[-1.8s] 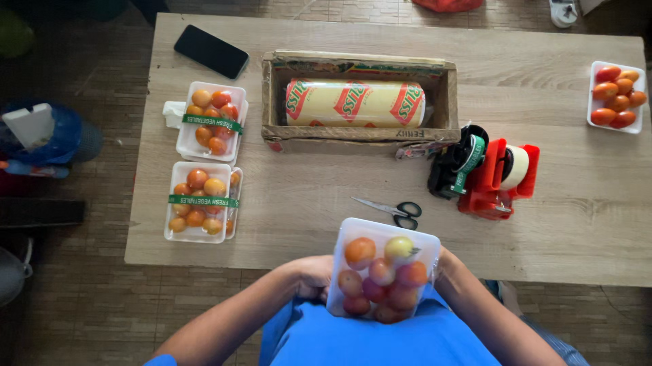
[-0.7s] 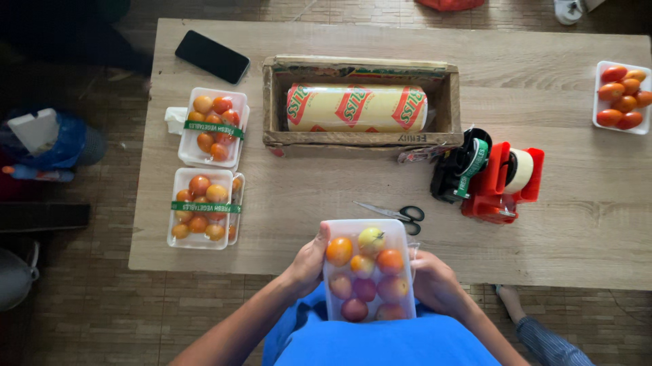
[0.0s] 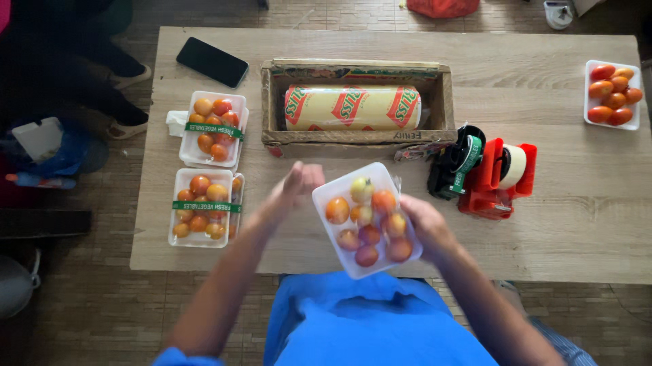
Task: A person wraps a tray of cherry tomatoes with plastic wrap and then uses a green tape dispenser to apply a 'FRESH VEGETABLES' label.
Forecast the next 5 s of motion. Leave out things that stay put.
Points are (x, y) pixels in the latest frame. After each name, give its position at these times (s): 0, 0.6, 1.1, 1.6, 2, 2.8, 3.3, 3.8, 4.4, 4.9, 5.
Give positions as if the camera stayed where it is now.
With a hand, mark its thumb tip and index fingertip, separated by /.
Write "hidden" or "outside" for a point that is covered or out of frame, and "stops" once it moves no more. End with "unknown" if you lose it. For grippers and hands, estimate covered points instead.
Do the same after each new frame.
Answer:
white tray of cherry tomatoes in plastic wrap: (367, 221) (358, 163) (390, 201) (375, 263) (375, 267) (378, 270) (377, 270) (382, 272) stops
left hand: (297, 167)/(329, 179) (323, 156)/(335, 157) (353, 213)/(371, 212) (360, 199)/(357, 212) (357, 200)/(357, 216) (347, 188)/(350, 202) (343, 188)/(348, 203) (347, 193)/(351, 210) (352, 192)/(357, 207) stops
right hand: (396, 206)/(378, 213) (482, 186)/(456, 196) (435, 210)/(413, 202) (417, 262)/(391, 255) (400, 215)/(386, 225) (407, 205)/(402, 216) (425, 212)/(406, 228) (434, 199)/(428, 213) (435, 199)/(430, 209) (412, 222)/(420, 245) (405, 221)/(408, 233)

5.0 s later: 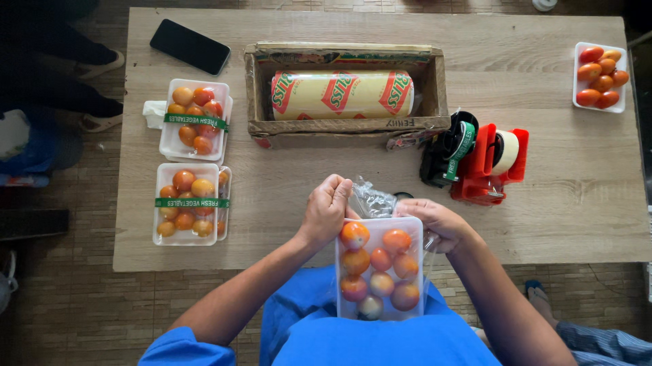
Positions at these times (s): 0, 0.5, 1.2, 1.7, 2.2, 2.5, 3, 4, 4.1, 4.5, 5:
white tray of cherry tomatoes in plastic wrap: (380, 267) (378, 267) (373, 269) (374, 264) (376, 267) (371, 270) (372, 273) (373, 272) (374, 274) (371, 277) (364, 275)
left hand: (347, 186)/(353, 201) (341, 181)/(348, 193) (360, 209)/(356, 216) (358, 196)/(356, 212) (360, 219)/(356, 229) (363, 221)/(353, 231) (355, 260)/(361, 251) (352, 286)/(342, 285) (352, 288)/(342, 287) (350, 289)/(354, 284) (345, 297)/(367, 293)
right hand: (397, 212)/(400, 225) (408, 187)/(407, 201) (404, 191)/(404, 206) (409, 188)/(409, 204) (404, 209)/(401, 220) (394, 213)/(399, 225) (384, 241)/(383, 245) (394, 276)/(385, 267) (394, 277)/(391, 269) (392, 281)/(383, 274) (407, 280)/(371, 276)

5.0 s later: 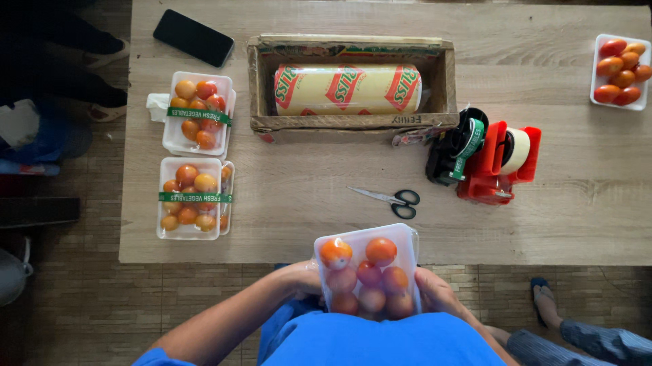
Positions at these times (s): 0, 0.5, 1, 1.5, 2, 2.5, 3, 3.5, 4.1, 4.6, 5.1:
white tray of cherry tomatoes in plastic wrap: (368, 272) (362, 261) (358, 215) (371, 241) (371, 271) (372, 276) (374, 274) (376, 277) (373, 280) (370, 287) (370, 286)
left hand: (348, 295)/(371, 291) (382, 239)/(370, 252) (333, 188)/(337, 206) (349, 200)/(350, 205) (354, 213)/(353, 220) (356, 217)/(355, 225) (357, 220)/(354, 228) (359, 239)/(355, 247) (358, 265)/(358, 268) (349, 281)/(354, 282) (347, 285)/(346, 282)
right hand: (412, 279)/(375, 274) (405, 258)/(386, 266) (423, 224)/(385, 215) (432, 225)/(383, 226) (454, 237)/(398, 237) (402, 239)/(414, 240) (402, 215)/(415, 228) (386, 233)/(398, 241) (387, 259)/(394, 263) (402, 275)/(393, 277) (438, 266)/(397, 272)

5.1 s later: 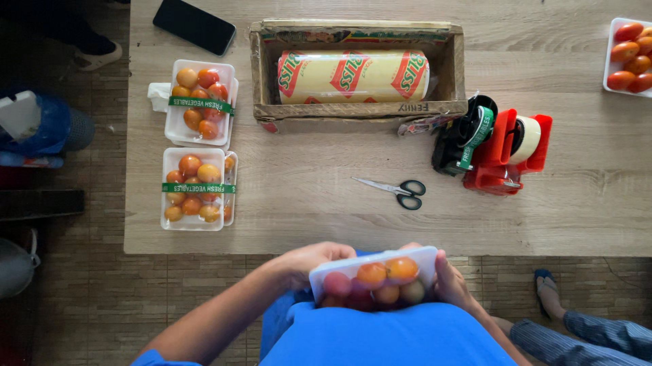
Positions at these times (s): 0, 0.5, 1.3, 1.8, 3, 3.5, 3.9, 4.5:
white tray of cherry tomatoes in plastic wrap: (374, 278) (364, 251) (398, 181) (373, 242) (372, 265) (376, 265) stops
left hand: (351, 277)/(350, 273) (368, 220)/(368, 239) (330, 187)/(347, 168) (378, 215)/(379, 208) (379, 211)/(376, 202) (373, 218)/(367, 233) (361, 227)/(353, 234) (358, 211)/(352, 221)
right hand: (443, 257)/(402, 264) (424, 216)/(397, 229) (479, 184)/(435, 172) (432, 199)/(396, 196) (411, 228)/(411, 238) (409, 212)/(419, 229) stops

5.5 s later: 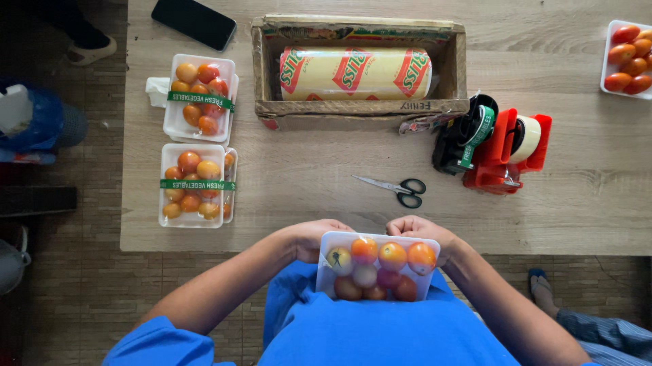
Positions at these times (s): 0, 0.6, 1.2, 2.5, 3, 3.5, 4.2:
white tray of cherry tomatoes in plastic wrap: (377, 266) (369, 269) (371, 265) (353, 187) (348, 187) (355, 194) (355, 194)
left hand: (359, 246)/(362, 253) (351, 255)/(354, 263) (304, 244)/(349, 250) (351, 181)/(342, 174) (341, 180)/(317, 173) (512, 195)/(517, 178) (498, 190)/(491, 190)
right hand: (393, 249)/(404, 250) (414, 257)/(399, 263) (450, 259)/(367, 267) (374, 193)/(371, 192) (460, 198)/(458, 198) (511, 172)/(503, 175) (497, 269)/(493, 272)

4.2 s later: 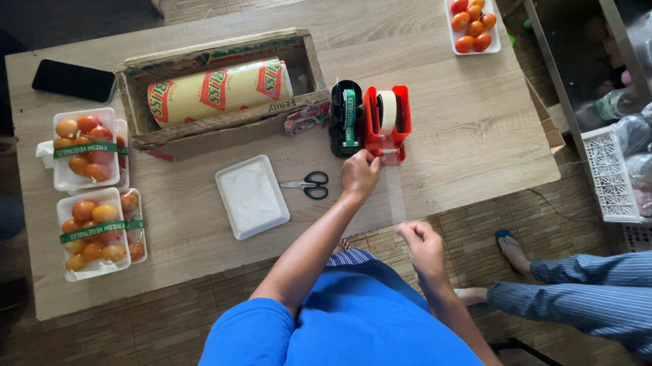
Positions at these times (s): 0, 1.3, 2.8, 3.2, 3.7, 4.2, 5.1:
strip of clear tape: (394, 191) (296, 194) (269, 193) (269, 193) (268, 194) hidden hidden
left hand: (381, 161)/(376, 163) (290, 161)/(276, 138) (255, 161)/(254, 156) (254, 160)/(251, 162) stops
right hand: (400, 232)/(398, 236) (320, 230)/(321, 223) (280, 229)/(297, 221) (280, 230)/(297, 222) (279, 233)/(294, 225) (292, 227)/(296, 217) (285, 265)/(278, 235)

